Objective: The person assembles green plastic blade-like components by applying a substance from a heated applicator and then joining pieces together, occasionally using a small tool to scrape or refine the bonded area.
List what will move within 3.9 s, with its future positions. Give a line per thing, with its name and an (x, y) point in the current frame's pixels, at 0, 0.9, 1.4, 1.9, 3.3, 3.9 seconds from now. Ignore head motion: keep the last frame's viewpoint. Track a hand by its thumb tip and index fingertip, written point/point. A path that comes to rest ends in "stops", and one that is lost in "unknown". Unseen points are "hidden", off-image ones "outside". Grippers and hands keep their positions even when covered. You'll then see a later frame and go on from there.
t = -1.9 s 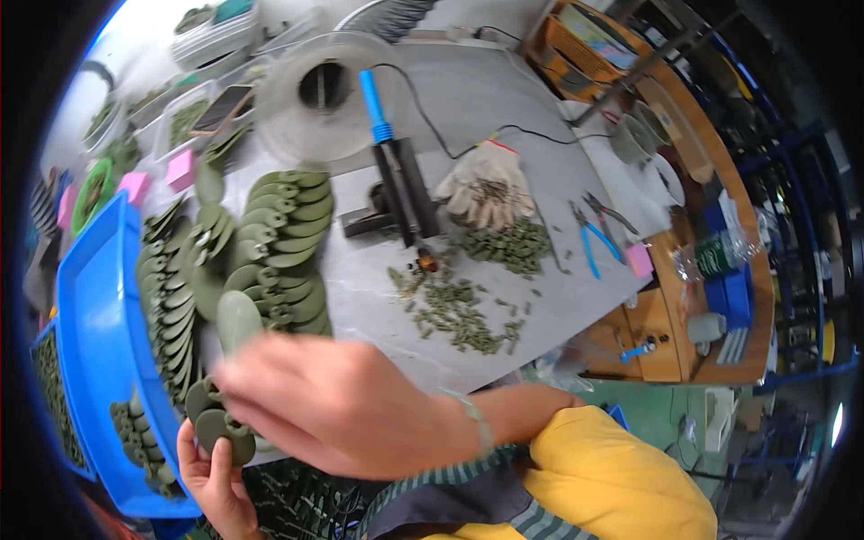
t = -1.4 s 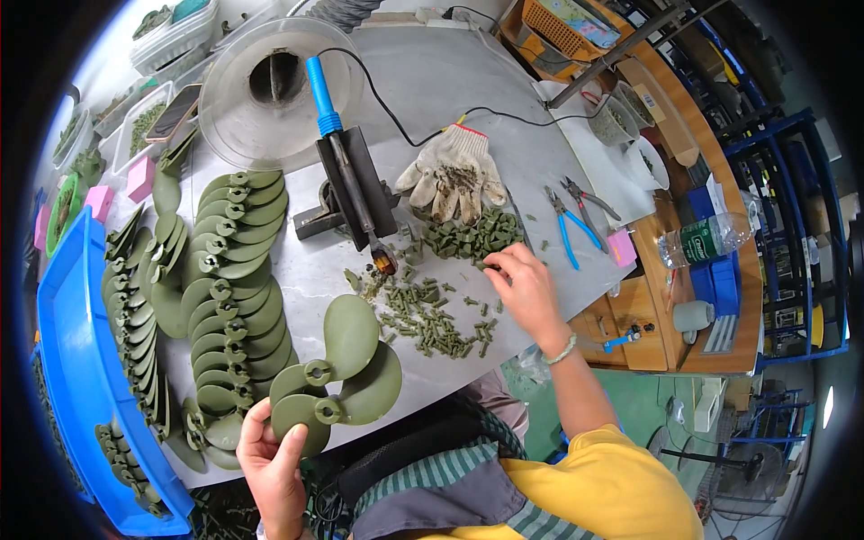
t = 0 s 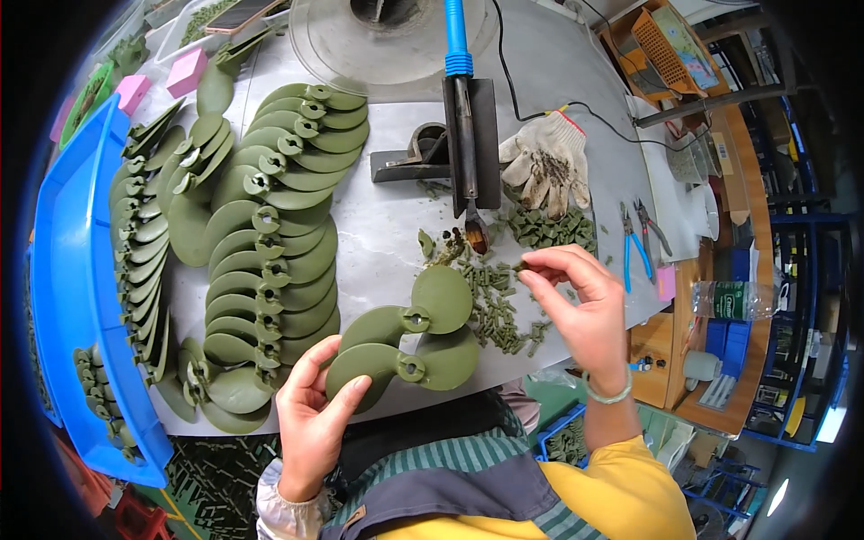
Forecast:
pair of green two-bladed plastic leaves: (408, 343) (421, 333) (421, 331) (422, 329) (391, 350) (384, 347)
small green plastic bud: (518, 267) (479, 237) (479, 237) (479, 237) (397, 323) (388, 319)
small green plastic bud: hidden hidden hidden hidden (542, 245) (523, 253)
left hand: (366, 381)/(345, 336) (378, 370)/(357, 323) unknown
right hand: (528, 278)/(530, 260) (494, 249)/(497, 233) unknown

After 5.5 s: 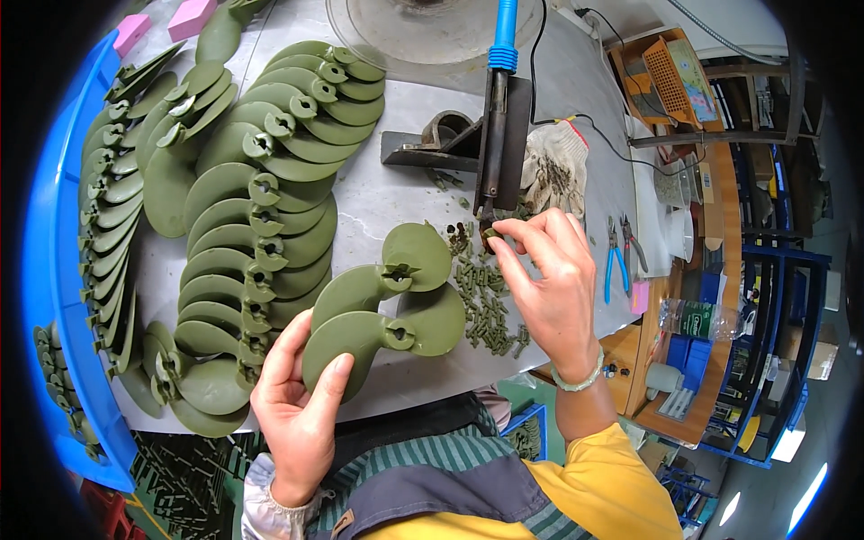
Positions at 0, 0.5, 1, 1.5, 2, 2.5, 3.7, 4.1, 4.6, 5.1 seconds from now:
pair of green two-bladed plastic leaves: (387, 305) (388, 305) (389, 305) (389, 305) (381, 340) (374, 379) (240, 153) (210, 153) stops
green two-bladed plastic leaf: (227, 20) (227, 20) (227, 20) (227, 20) (227, 20) (227, 20) (227, 20) (244, 14) (243, 19) (161, 14)
green two-bladed plastic leaf: hidden hidden hidden hidden hidden hidden outside (255, 4) (253, 6) outside
small green plastic bud: (397, 274) (398, 273) (400, 272) (409, 272) (414, 312) (420, 355) hidden hidden hidden hidden
small green plastic bud: (489, 235) (490, 232) (489, 234) (439, 306) (420, 359) (401, 411) hidden hidden hidden hidden
right hand: (502, 248)/(508, 231) (503, 246)/(509, 229) (502, 246)/(507, 230) (459, 317)/(460, 291) unknown

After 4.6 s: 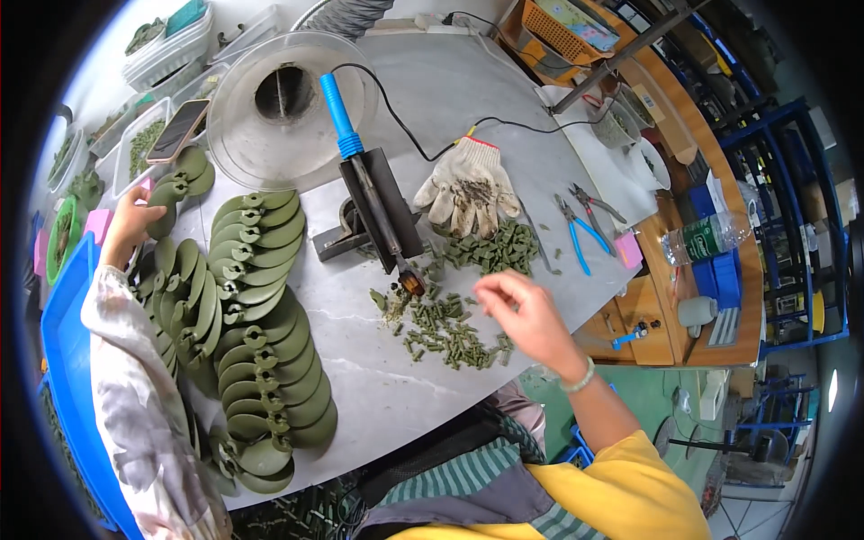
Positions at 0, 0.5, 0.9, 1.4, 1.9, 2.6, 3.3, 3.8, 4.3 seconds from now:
green two-bladed plastic leaf: (180, 190) (118, 225) (127, 400) (385, 420) (385, 413) (387, 400) (391, 397) hidden hidden
green two-bladed plastic leaf: (181, 175) (120, 208) (109, 358) (382, 386) (381, 378) (383, 365) (382, 361) hidden hidden
small green plastic bud: hidden hidden hidden (464, 277) (470, 294) (437, 285) (412, 281) stops
left hand: (159, 210)/(149, 202) (90, 250)/(90, 231) (105, 434)/(86, 393) (356, 447)/(329, 410) (356, 437)/(329, 400) (355, 426)/(334, 396) (357, 422)/(338, 394) unknown
right hand: (482, 298)/(477, 292) (455, 274)/(446, 261) (483, 288)/(477, 277) (483, 299)/(475, 290) (478, 296)/(478, 284) (447, 293)/(447, 277) (426, 285)/(426, 273) stops

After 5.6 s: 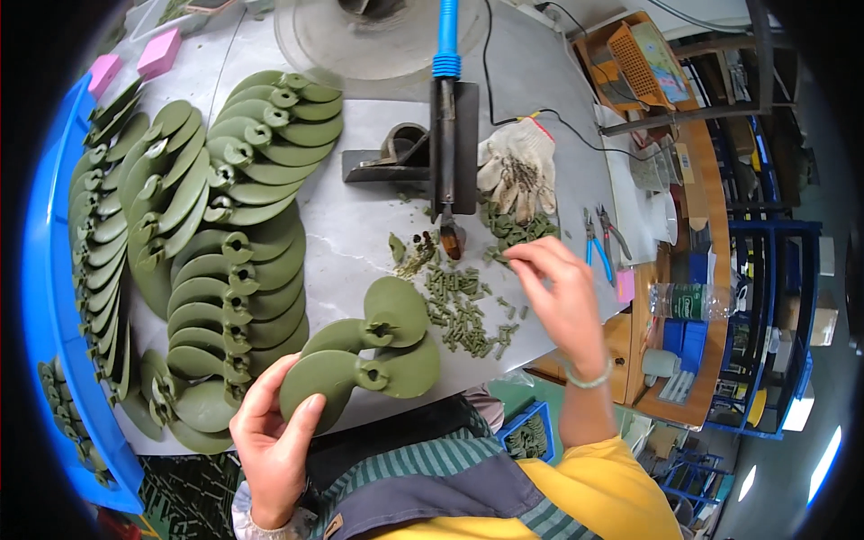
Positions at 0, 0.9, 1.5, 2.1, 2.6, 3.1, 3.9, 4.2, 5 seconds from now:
green two-bladed plastic leaf: (371, 374) (361, 371) (367, 353) (371, 341) (376, 338) (377, 337) (380, 338) (381, 339) (370, 436)
green two-bladed plastic leaf: (377, 332) (365, 328) (367, 307) (370, 296) (375, 294) (375, 293) (378, 293) (378, 292) (421, 454)
small green plastic bud: (378, 329) (366, 327) (368, 304) (373, 293) (379, 291) (378, 290) (385, 290) (384, 290) hidden
small green plastic bud: (502, 256) (480, 256) (491, 268) (461, 242) (458, 240) (457, 238) (393, 326) (391, 327) hidden
left hand: (318, 401)/(298, 353) (311, 401)/(288, 354) (321, 388)/(292, 341) (325, 380)/(295, 332) (328, 378)/(301, 330) (328, 377)/(301, 329) (339, 380)/(307, 332) (339, 381)/(307, 332) (352, 418)/(323, 357)
right hand: (519, 265)/(516, 255) (488, 263)/(492, 252) (500, 275)/(498, 261) (473, 254)/(478, 239) (469, 252)/(474, 237) (469, 252)/(474, 235) (415, 339)/(413, 313) (412, 338)/(410, 313) (381, 425)/(383, 408)

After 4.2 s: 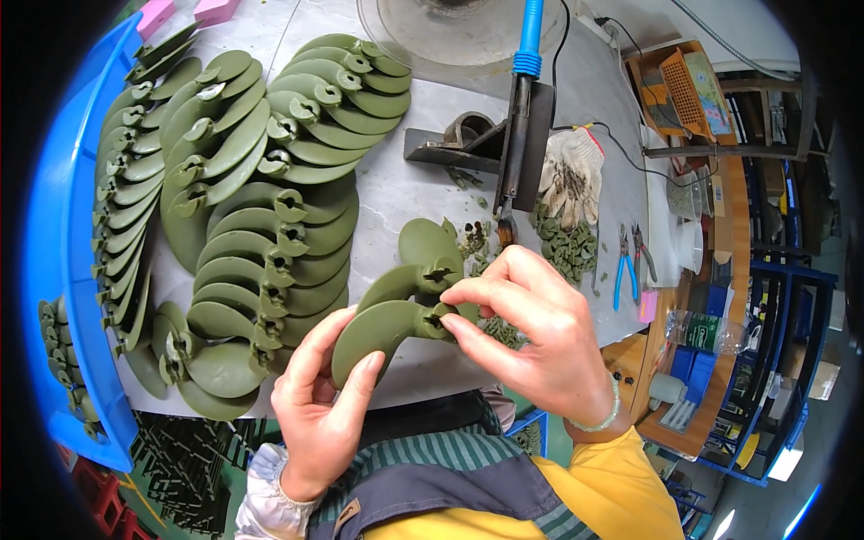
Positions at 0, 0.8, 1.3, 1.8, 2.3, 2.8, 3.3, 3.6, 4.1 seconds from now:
green two-bladed plastic leaf: (428, 321) (402, 410) (386, 369) (328, 369) (300, 333) (375, 367) stops
green two-bladed plastic leaf: (431, 274) (448, 436) (394, 335) (344, 343) (310, 305) (375, 332) stops
slim metal tweezers: (599, 259) (599, 259) (599, 259) (599, 259) (599, 259) (592, 235) (652, 292) (650, 296) (641, 305)
pile of small green plastic buds: (568, 243) (568, 243) (568, 243) (568, 243) (568, 243) (568, 243) (568, 243) (571, 247) (578, 267)
left hand: (375, 360)/(349, 305) (388, 400)/(368, 332) (325, 440)/(295, 377) (316, 417)/(290, 368) (306, 398)/(266, 352) (428, 394)/(440, 375) (530, 344)/(545, 294) (552, 270)/(557, 215) (561, 264)/(566, 224)
right hand: (461, 325)/(464, 299) (417, 409)/(417, 393) (438, 333)/(420, 341) (398, 348)/(380, 350) (602, 271)/(601, 267) (593, 248)/(598, 248) (653, 295)/(648, 280) (659, 302)/(649, 291) (646, 306)/(634, 294)

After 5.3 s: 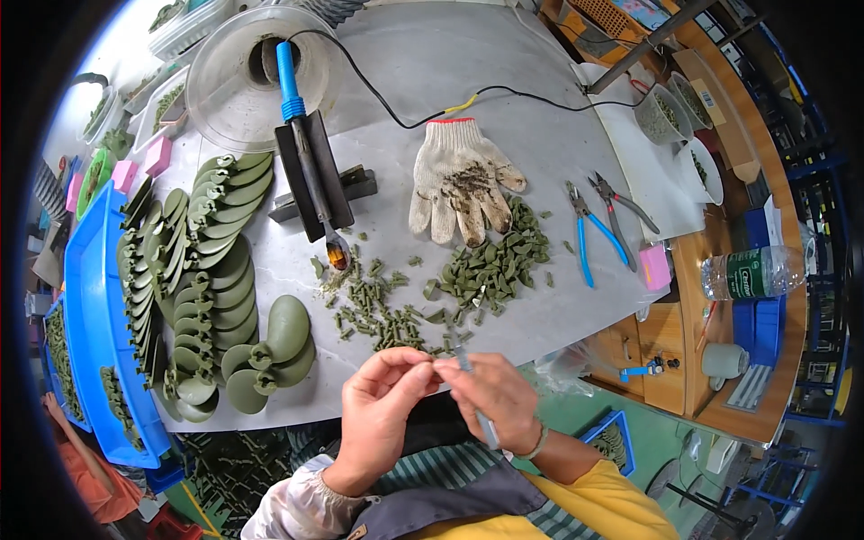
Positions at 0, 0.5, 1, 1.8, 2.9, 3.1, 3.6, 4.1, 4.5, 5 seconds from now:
green two-bladed plastic leaf: (265, 382) (265, 382) (265, 382) (265, 382) (336, 359) (346, 353) (343, 327) (344, 320) stops
slim metal tweezers: (477, 402) (469, 368) (425, 376) (418, 380) (400, 225) stops
small green plastic bud: (433, 362) (377, 380) (358, 379) (338, 384) (332, 258) stops
left hand: (420, 368)/(424, 355) (362, 381)/(372, 365) (350, 379)/(354, 360) (257, 406)/(224, 387) (316, 377)/(320, 356) (325, 373)/(329, 352) (319, 352)/(326, 332) (318, 343)/(326, 326) stops
right hand: (459, 382)/(445, 368) (448, 366)/(424, 355) (393, 373)/(382, 374) (404, 374)/(396, 378) (370, 223)/(373, 236) stops

